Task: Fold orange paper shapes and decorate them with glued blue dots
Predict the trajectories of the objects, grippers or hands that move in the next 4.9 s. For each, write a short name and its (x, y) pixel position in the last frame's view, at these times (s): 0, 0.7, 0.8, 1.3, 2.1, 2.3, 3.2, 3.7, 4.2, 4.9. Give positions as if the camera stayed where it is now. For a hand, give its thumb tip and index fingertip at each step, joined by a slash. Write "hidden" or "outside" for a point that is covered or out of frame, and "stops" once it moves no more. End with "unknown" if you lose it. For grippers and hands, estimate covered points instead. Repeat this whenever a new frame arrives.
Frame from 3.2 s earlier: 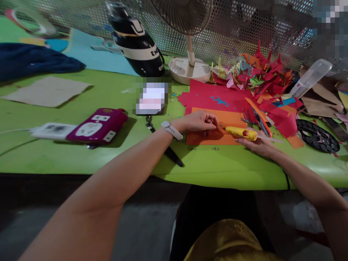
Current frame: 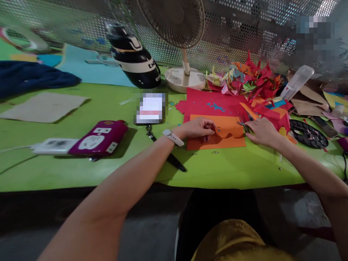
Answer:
metal tweezers: (244, 125) (251, 121) (250, 120) (242, 119) (248, 107) (250, 106) (245, 104) (244, 105) (245, 104) (246, 121)
right hand: (247, 132)/(245, 127) (248, 117)/(244, 115) (245, 119)/(242, 116) (242, 120)/(239, 120) (237, 112)/(239, 114) (238, 109)/(238, 110) (233, 106)/(234, 108) (233, 107)/(233, 109) (234, 107)/(233, 109) (229, 125)/(230, 126)

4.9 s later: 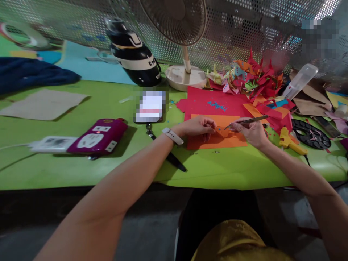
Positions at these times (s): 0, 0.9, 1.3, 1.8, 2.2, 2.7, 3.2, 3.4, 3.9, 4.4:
metal tweezers: (249, 121) (244, 126) stops
right hand: (231, 125)/(231, 125) (225, 131)/(226, 130) stops

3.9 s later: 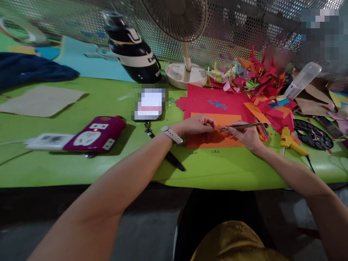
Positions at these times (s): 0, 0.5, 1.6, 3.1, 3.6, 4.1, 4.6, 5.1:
left hand: (215, 132)/(216, 132) (215, 132)/(215, 132) (215, 132)/(215, 132) (215, 132)/(215, 132) (216, 133)/(215, 132) (216, 133)/(217, 131) (217, 124)/(221, 112) (224, 125)/(222, 126)
right hand: (226, 129)/(227, 128) (227, 129)/(227, 128) (227, 130)/(227, 130) (228, 129)/(228, 129) (227, 129)/(227, 130) (234, 121)/(230, 116) (236, 121)/(234, 112) (237, 119)/(238, 110)

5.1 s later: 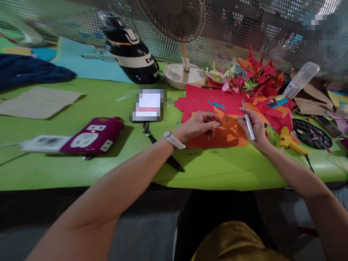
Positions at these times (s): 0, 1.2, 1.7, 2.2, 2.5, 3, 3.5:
yellow hot glue gun: (289, 141) (289, 141) (289, 141) (289, 141) (286, 140) (287, 143) (294, 130)
folded orange paper shape: (227, 122) (227, 122) (221, 113) (212, 103) (215, 103) (218, 108) (222, 112)
metal tweezers: (248, 123) (246, 125) (263, 114) (248, 130) stops
left hand: (222, 126)/(221, 126) (222, 120)/(217, 126) (212, 107)/(211, 111) (203, 100)/(201, 103) (207, 102)/(205, 107) (213, 105)/(211, 112) (215, 108)/(214, 115)
right hand: (236, 119)/(237, 110) (233, 123)/(233, 114) (247, 111)/(247, 102) (246, 127)/(238, 125) (287, 140)/(281, 130) (291, 150)/(287, 142) (289, 137)/(289, 131)

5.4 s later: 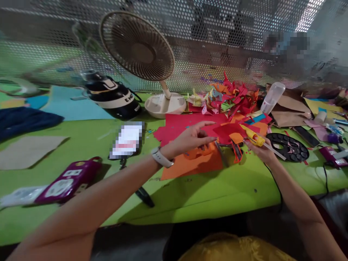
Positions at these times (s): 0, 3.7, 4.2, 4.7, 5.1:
red paper scrap: hidden (255, 123) (252, 124) (249, 122) (244, 124)
left hand: (216, 140)/(217, 125) (260, 129)/(259, 128) (258, 129)/(253, 130) (257, 128)/(252, 134) (251, 131)/(248, 136)

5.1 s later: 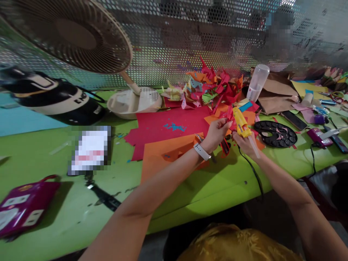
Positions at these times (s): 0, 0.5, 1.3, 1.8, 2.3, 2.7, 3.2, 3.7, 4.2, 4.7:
yellow hot glue gun: (241, 124) (232, 128) (259, 146) (287, 165) (251, 131) (223, 138) (194, 150) (195, 148) (196, 151) (198, 151)
red paper scrap: (228, 115) (223, 120) (252, 102) (298, 133) hidden hidden hidden hidden hidden hidden
left hand: (236, 121)/(233, 127) (230, 129)/(232, 127) (248, 110)/(250, 112) (277, 129)/(283, 119) (188, 134)/(189, 129) (173, 164)/(175, 151) (165, 163)/(168, 158) (161, 157)/(163, 156) (163, 158)/(170, 155) (162, 156)/(167, 154)
right hand: (232, 132)/(236, 136) (235, 140)/(237, 135) unknown

